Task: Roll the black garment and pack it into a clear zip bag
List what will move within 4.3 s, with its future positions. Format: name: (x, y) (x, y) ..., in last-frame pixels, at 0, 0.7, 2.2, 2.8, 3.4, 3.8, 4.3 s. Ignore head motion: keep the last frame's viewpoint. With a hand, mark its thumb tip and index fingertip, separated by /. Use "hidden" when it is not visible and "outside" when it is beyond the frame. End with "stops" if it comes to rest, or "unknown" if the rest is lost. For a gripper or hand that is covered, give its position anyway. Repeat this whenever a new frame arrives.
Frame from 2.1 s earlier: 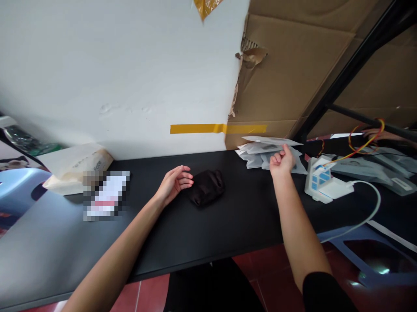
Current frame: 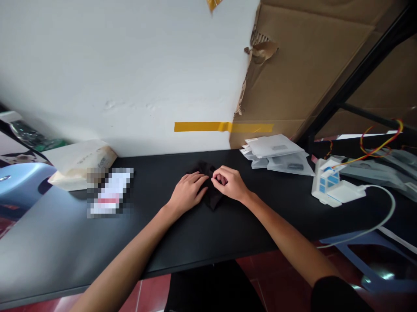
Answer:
black garment: (210, 187) (195, 175) (206, 188) (201, 185) (198, 184) (202, 186) (209, 210)
left hand: (208, 189)/(211, 180) (157, 162)/(154, 160) (184, 175)/(186, 175) (198, 182)/(198, 169) (186, 172)/(185, 165) (201, 197)/(197, 174) (194, 182)/(190, 174)
right hand: (214, 179)/(214, 181) (229, 175)/(223, 173) (234, 172)/(231, 172) (211, 186)/(208, 172) (210, 196)/(208, 175) (209, 195)/(206, 171) (219, 179)/(217, 175)

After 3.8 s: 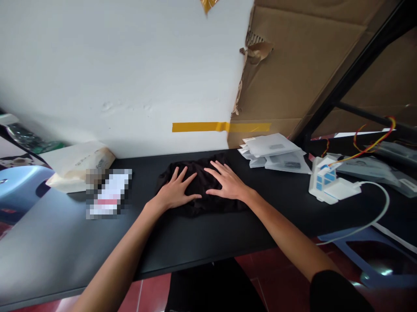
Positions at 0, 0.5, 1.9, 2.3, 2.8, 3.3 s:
black garment: (201, 185) (208, 209) (207, 192) (209, 192) (205, 188) (196, 187)
left hand: (200, 196)/(196, 174) (193, 182)/(189, 174) (178, 175)/(186, 173) (203, 200)/(200, 187) (195, 189)/(197, 191) (180, 193)/(167, 190)
right hand: (208, 194)/(205, 171) (218, 179)/(216, 174) (240, 169)/(234, 173) (239, 182)/(232, 178) (243, 185)/(237, 183) (189, 209)/(190, 182)

